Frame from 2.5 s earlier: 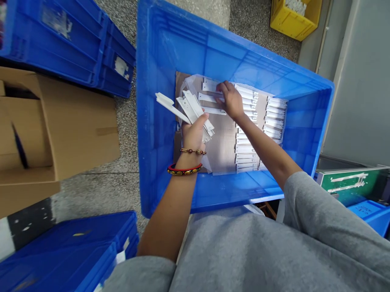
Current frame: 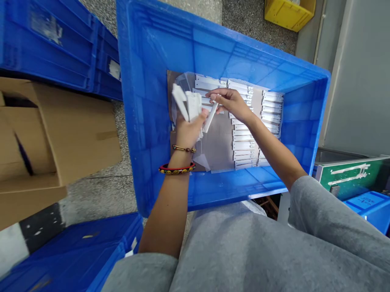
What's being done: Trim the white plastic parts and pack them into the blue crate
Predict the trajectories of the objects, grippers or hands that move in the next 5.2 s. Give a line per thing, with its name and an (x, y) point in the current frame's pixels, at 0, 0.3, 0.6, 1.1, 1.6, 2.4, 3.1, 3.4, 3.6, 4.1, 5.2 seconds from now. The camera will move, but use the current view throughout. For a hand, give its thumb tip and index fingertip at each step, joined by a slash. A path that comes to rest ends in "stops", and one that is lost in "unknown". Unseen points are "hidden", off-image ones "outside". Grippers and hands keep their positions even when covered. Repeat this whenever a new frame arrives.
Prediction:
bunch of white plastic strips: (189, 105) (176, 102) (175, 102) (173, 102) (175, 103) (174, 103) (175, 102) (174, 102) (174, 102) (174, 103) (172, 105)
left hand: (208, 110)/(204, 111) (196, 99)/(191, 103) (196, 101)/(191, 103) (194, 100)/(191, 104) (195, 99)/(191, 103) (195, 100)/(190, 105) (195, 101)/(191, 106) (196, 101)/(191, 105) (194, 97)/(190, 105) (193, 96)/(188, 105) unknown
right hand: (210, 94)/(206, 99) (218, 118)/(218, 117) (216, 120)/(213, 114) (218, 101)/(214, 95) (216, 86)/(209, 82) (214, 92)/(209, 91) (209, 84)/(208, 84) (210, 85)/(208, 84) (209, 96)/(206, 90) (209, 111)/(208, 103) (229, 101)/(228, 107)

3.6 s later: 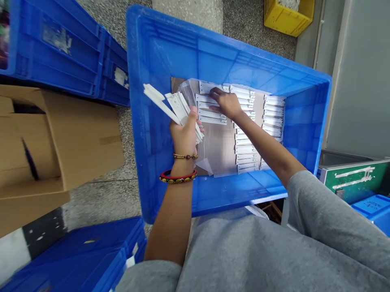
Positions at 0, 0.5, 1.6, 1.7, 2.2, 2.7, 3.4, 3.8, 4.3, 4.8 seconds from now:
white plastic strip: hidden hidden (222, 119) (221, 124) (218, 131) (210, 135) (211, 135) (210, 137) (208, 139) (210, 134)
right hand: (212, 102)/(209, 96) (212, 116)/(211, 108) (232, 106)/(231, 112) (234, 116)/(232, 118) (228, 133)/(227, 129) (206, 142)/(207, 138) (222, 131)/(221, 132) (226, 131)/(221, 131) (217, 135)/(217, 135) (219, 132)/(216, 132)

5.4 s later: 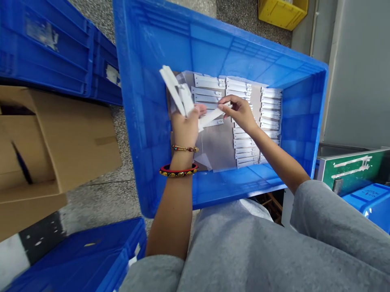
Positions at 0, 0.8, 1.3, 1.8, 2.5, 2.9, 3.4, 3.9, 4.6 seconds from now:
bunch of white plastic strips: (182, 99) (178, 95) (178, 95) (182, 93) (208, 103) (175, 95) (203, 107) (213, 117) (209, 110)
white plastic strip: (213, 115) (209, 133) (209, 130) (209, 127) (211, 126) stops
white plastic strip: hidden hidden hidden hidden (217, 111) (215, 133) (213, 135) (216, 133) (216, 133)
white plastic strip: hidden hidden hidden hidden hidden hidden hidden (217, 113) (216, 142)
left hand: (200, 106)/(203, 109) (198, 100)/(201, 105) (197, 100)/(200, 105) (196, 105)/(196, 102) (221, 116)/(223, 118) (196, 98)/(199, 107) (205, 112)/(210, 113) (210, 124)/(214, 127) (206, 122)/(207, 122)
right hand: (217, 108)/(215, 106) (217, 129)/(217, 129) (216, 129)/(216, 125) (217, 127)/(215, 125) (218, 106)/(215, 100) (225, 129)/(229, 125) (224, 134)/(226, 131) (220, 116)/(215, 116) (227, 140)/(227, 138)

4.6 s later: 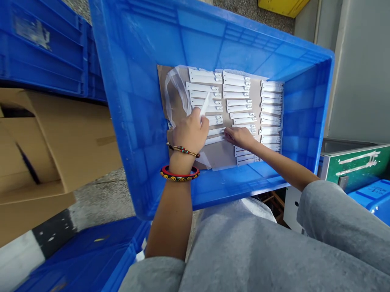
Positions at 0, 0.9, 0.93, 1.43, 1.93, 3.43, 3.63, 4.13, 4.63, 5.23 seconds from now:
white plastic strip: (210, 109) (210, 109) (210, 109) (210, 109) (210, 109) (210, 109) (210, 109) (204, 105) (203, 105) (207, 106)
white plastic strip: (214, 118) (214, 118) (214, 118) (214, 118) (214, 118) (214, 118) (214, 118) (214, 118) (214, 118) (203, 119)
white plastic strip: (214, 122) (214, 122) (214, 122) (214, 122) (214, 122) (214, 122) (214, 122) (214, 122) (214, 122) (204, 124)
white plastic strip: (205, 106) (211, 151) (211, 151) (214, 147) (216, 147) hidden hidden hidden hidden hidden
left hand: (201, 119)/(203, 119) (207, 145)/(208, 144) (206, 144)/(207, 144) (208, 146)/(209, 144) (224, 152)/(221, 147) (216, 145)/(220, 143) stops
right hand: (225, 138)/(226, 135) (219, 150)/(218, 145) (219, 150)/(218, 146) (225, 143)/(224, 144) (222, 96)/(216, 90) (208, 95)/(207, 87) (206, 109)/(204, 99) (207, 107)/(204, 98) (212, 106)/(206, 98) (210, 124)/(206, 116)

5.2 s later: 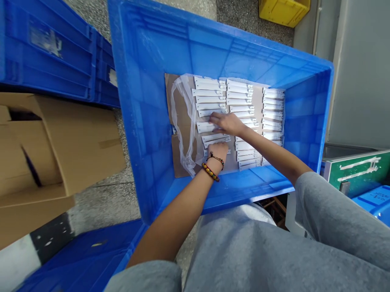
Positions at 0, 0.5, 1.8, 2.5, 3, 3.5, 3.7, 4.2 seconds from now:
right hand: (214, 129)/(210, 121) (215, 127)/(210, 120) (212, 126)/(209, 121) (219, 140)/(216, 132) (217, 137)/(215, 128) (229, 131)/(226, 123) (252, 134)/(247, 130) (268, 167)/(264, 164)

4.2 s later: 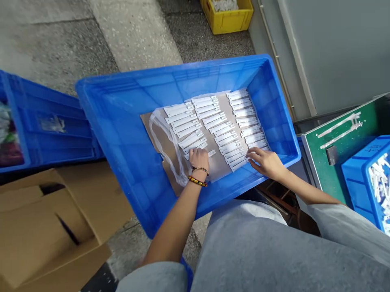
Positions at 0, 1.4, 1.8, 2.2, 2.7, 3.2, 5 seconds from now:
handful of slotted white plastic strips: hidden (387, 189) (387, 189) (377, 186) outside outside hidden
left hand: (203, 155)/(205, 156) (358, 163)/(357, 154) (350, 178)/(357, 164) (349, 171)/(352, 166) (389, 184)/(382, 181) outside unknown
right hand: (249, 160)/(246, 158) outside (372, 185)/(381, 182) (359, 183)/(362, 184) outside outside/(377, 190) outside

